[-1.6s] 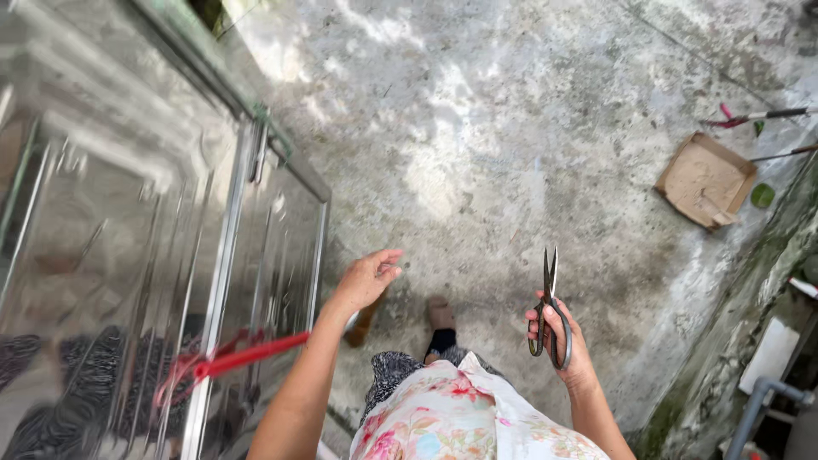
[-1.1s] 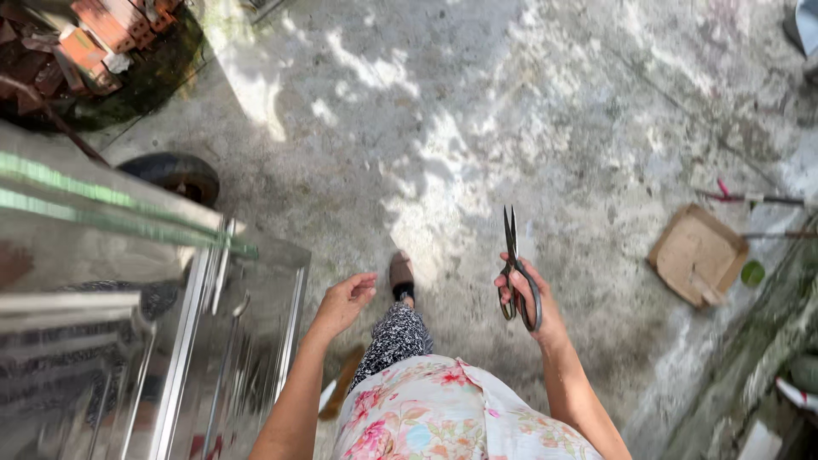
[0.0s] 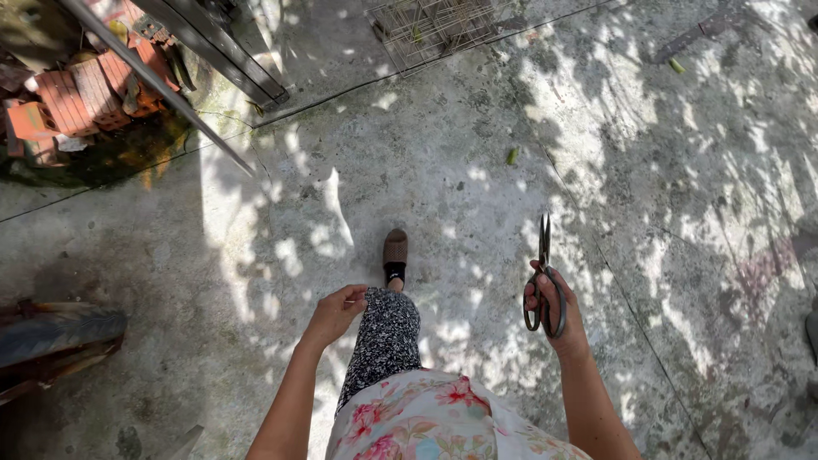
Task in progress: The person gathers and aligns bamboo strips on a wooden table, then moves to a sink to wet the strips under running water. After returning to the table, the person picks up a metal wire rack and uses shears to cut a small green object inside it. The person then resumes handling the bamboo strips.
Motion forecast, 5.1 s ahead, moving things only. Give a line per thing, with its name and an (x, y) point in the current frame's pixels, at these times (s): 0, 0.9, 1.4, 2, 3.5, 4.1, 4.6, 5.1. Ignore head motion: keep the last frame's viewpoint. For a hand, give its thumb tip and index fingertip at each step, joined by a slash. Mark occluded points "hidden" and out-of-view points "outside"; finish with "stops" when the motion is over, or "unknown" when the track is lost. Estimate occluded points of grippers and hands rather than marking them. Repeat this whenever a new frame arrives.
black metal shears: (544, 275) (572, 24) outside outside (527, 63) (564, 24) (518, 16) (511, 22)
stack of wire frames: (432, 23) (432, 23) (432, 23) (432, 8) outside outside outside outside
red tie string: hidden hidden hidden hidden outside outside (488, 5) (484, 19)
left hand: (365, 302)/(364, 287) (476, 59)/(471, 60) outside outside outside (513, 51)/(506, 30) (489, 13)/(484, 14) (479, 29)/(478, 34)
right hand: (541, 277)/(532, 266) (568, 17)/(557, 26) outside outside (522, 60)/(523, 58) (561, 32)/(557, 23) (512, 17)/(514, 23) (508, 21)/(510, 30)

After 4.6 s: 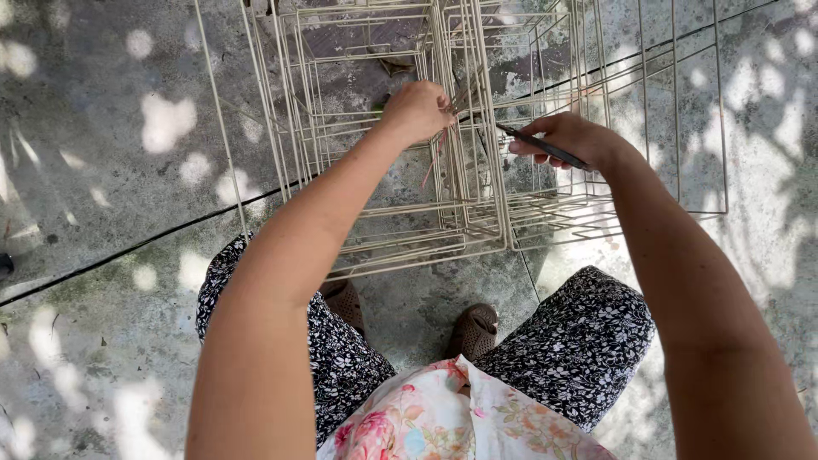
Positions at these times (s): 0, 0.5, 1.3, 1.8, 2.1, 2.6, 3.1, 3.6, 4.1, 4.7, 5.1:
black metal shears: (530, 141) (512, 146) (505, 147) (591, 153) (632, 162) (526, 153) (743, 130) outside (710, 141) outside hidden
large rectangular wire frame: hidden hidden hidden hidden hidden (631, 116) (658, 123) (671, 175) (581, 120) outside hidden
nested smaller wire frames: hidden hidden hidden hidden hidden (608, 121) (633, 126) (659, 182) (571, 128) outside hidden
red tie string: (441, 128) (449, 128) (447, 129) (331, 154) (315, 106) (357, 173) (357, 173) (357, 173) (357, 173) (357, 173) hidden
left hand: (454, 120)/(444, 115) (442, 121)/(439, 129) (440, 124)/(438, 129) (329, 109)/(331, 109) (426, 146)/(418, 118) (458, 215)/(442, 141) (464, 149)/(471, 126) (583, 159)/(591, 117) (675, 142)/(637, 54) outside unknown
right hand: (512, 148)/(521, 147) (503, 146)/(509, 162) (494, 153)/(500, 167) (567, 166)/(586, 155) (610, 166)/(616, 149) (514, 159)/(523, 136) (686, 152)/(717, 107) (771, 229)/outside (642, 170)/(677, 113) outside unknown

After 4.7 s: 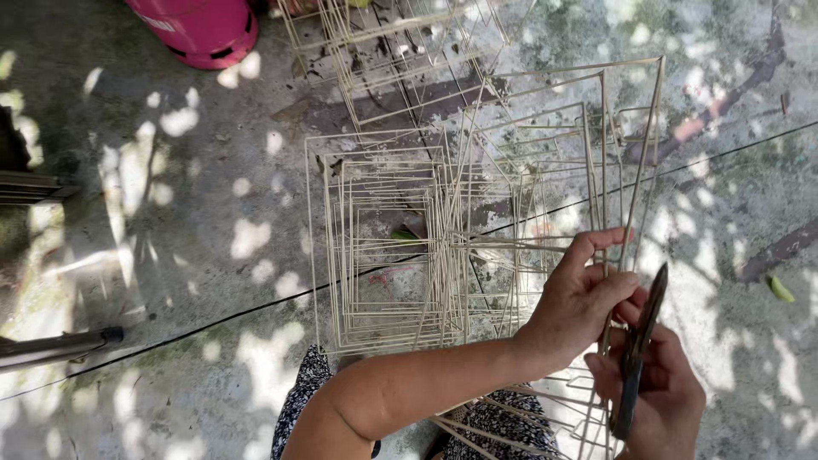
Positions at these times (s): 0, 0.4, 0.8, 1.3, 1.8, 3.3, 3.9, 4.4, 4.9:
black metal shears: (638, 351) (657, 387) outside outside outside hidden hidden hidden hidden
large rectangular wire frame: (543, 262) (451, 344) outside hidden hidden hidden hidden hidden hidden
nested smaller wire frames: (537, 262) (449, 354) outside hidden hidden hidden hidden hidden hidden
left hand: (628, 280)/(626, 242) (492, 334)/(506, 292) unknown
right hand: (590, 356)/(620, 312) (606, 419)/(608, 370) outside outside outside unknown

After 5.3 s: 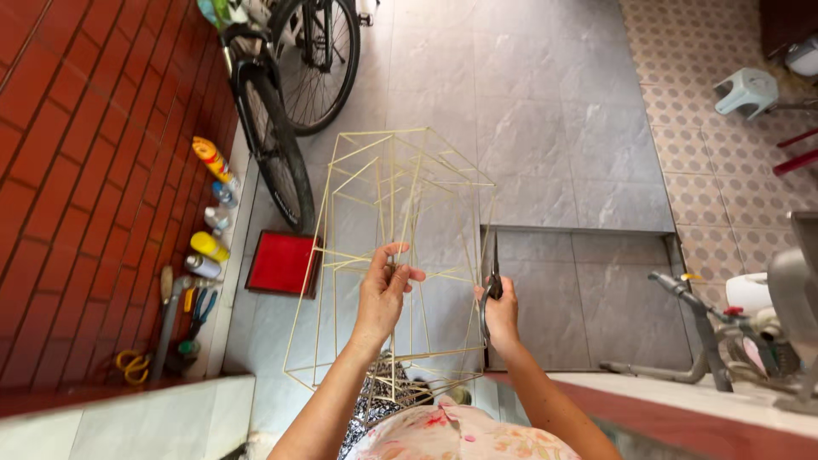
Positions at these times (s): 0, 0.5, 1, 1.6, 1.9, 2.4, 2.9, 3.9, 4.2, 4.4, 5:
black metal shears: (493, 281) (498, 177) (563, 50) outside outside outside outside outside outside outside outside
large rectangular wire frame: (396, 262) (419, 121) (481, 23) outside outside outside outside outside outside outside outside
nested smaller wire frames: (394, 266) (417, 120) (479, 17) outside outside outside outside outside outside outside outside
left hand: (406, 267)/(407, 248) (446, 87)/(450, 77) outside outside outside outside outside outside outside outside outside
right hand: (476, 288)/(487, 283) (481, 177)/(494, 177) (547, 53)/(555, 51) outside outside outside outside outside outside outside outside

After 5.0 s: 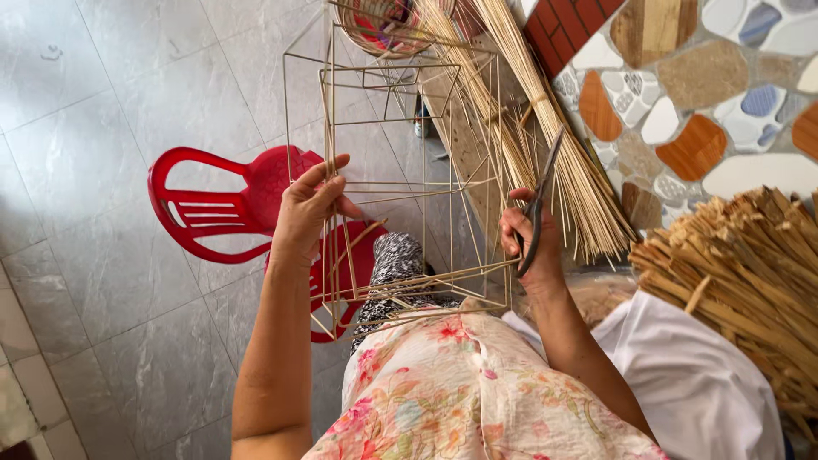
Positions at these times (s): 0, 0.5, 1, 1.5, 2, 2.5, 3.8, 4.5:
black metal shears: (536, 208) (515, 131) (394, 41) (343, 43) (357, 77) (364, 105) (371, 85) (408, 146)
large rectangular wire frame: (396, 179) (377, 93) (289, 31) (275, 43) (308, 81) (320, 84) (325, 60) (359, 95)
nested smaller wire frames: (399, 183) (380, 90) (288, 17) (279, 32) (310, 76) (328, 79) stops
left hand: (341, 179)/(348, 160) (324, 59)/(335, 54) outside (243, 48)/(242, 43) (284, 100)/(285, 105) (279, 133)/(272, 132) (323, 169)/(327, 172) (288, 28)/(297, 19)
right hand: (510, 214)/(513, 196) (492, 134)/(493, 122) (384, 55)/(387, 39) (345, 58)/(343, 40) (359, 90)/(359, 71) (365, 117)/(366, 104) (367, 97)/(367, 83) (394, 151)/(403, 137)

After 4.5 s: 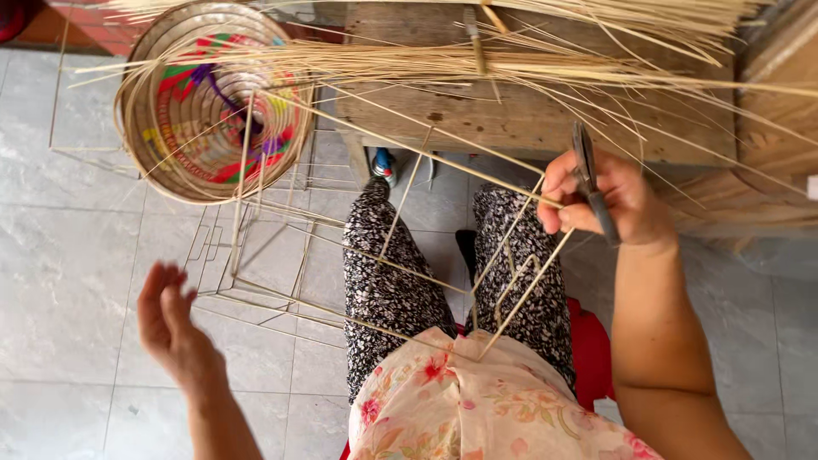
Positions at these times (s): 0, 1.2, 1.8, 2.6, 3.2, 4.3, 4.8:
black metal shears: (591, 185) (520, 116) stops
large rectangular wire frame: (403, 230) (425, 256) (431, 219) (414, 214) (412, 203) (471, 182) (477, 185)
knife with wooden handle: (477, 45) (477, 45) (477, 45) (505, 38) (619, 190) (597, 118) (597, 118)
loose bundle of bamboo strips: (435, 61) (435, 61) (435, 61) (435, 61) (435, 61) (435, 61) (452, 77)
left hand: (173, 292)/(164, 269) (321, 221)/(322, 204) (325, 173)/(334, 159) (320, 170)/(324, 156) (323, 169)/(326, 154) (342, 70)/(326, 51) (423, 75)/(416, 49)
right hand: (562, 219)/(549, 187) (526, 129)/(527, 102) (533, 87)/(522, 82) (527, 66)/(523, 59) (642, 213)/(634, 204) (566, 179)/(574, 142) (578, 183)/(585, 142)

